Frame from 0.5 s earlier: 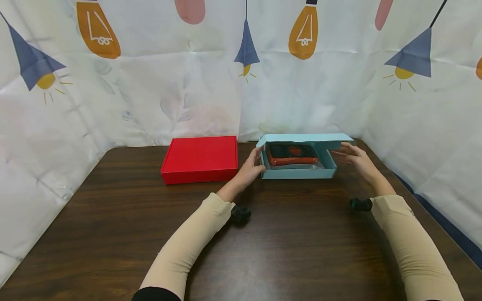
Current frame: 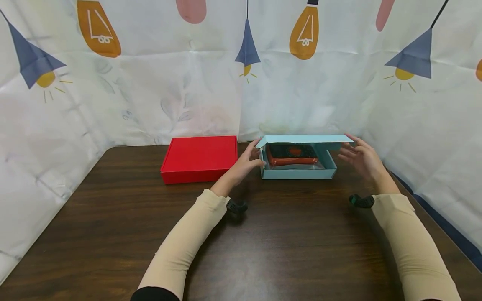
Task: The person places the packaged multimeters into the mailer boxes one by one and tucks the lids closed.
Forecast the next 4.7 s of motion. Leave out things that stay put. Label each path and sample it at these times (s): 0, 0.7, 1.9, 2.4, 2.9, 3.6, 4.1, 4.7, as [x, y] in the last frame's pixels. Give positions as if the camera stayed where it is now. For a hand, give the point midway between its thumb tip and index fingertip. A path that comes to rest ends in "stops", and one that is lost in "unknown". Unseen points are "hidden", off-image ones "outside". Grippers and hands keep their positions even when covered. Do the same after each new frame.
light blue mailer box: [300, 156] [300, 156] [294, 155] [294, 155] [293, 156] [290, 156] stops
left hand: [256, 150] [264, 138] [260, 154] [260, 159] [262, 159] [270, 160] stops
right hand: [345, 138] [335, 135] [322, 150] [322, 155] [317, 158] [306, 163] [301, 162] [298, 160]

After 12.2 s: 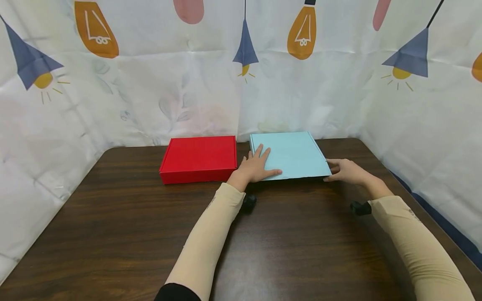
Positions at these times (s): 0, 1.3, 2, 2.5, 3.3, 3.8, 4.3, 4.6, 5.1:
right hand: [318, 169] [316, 162] [314, 163] [314, 163] [314, 163] [313, 163] [311, 163] [309, 165] [303, 165]

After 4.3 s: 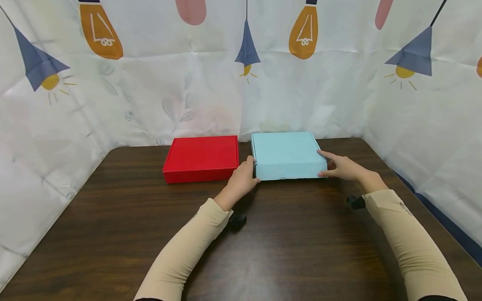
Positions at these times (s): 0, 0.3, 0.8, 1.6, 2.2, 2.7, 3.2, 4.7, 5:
left hand: [251, 172] [250, 172] [262, 169] unknown
right hand: [313, 163] [311, 164] [305, 165] [301, 161] stops

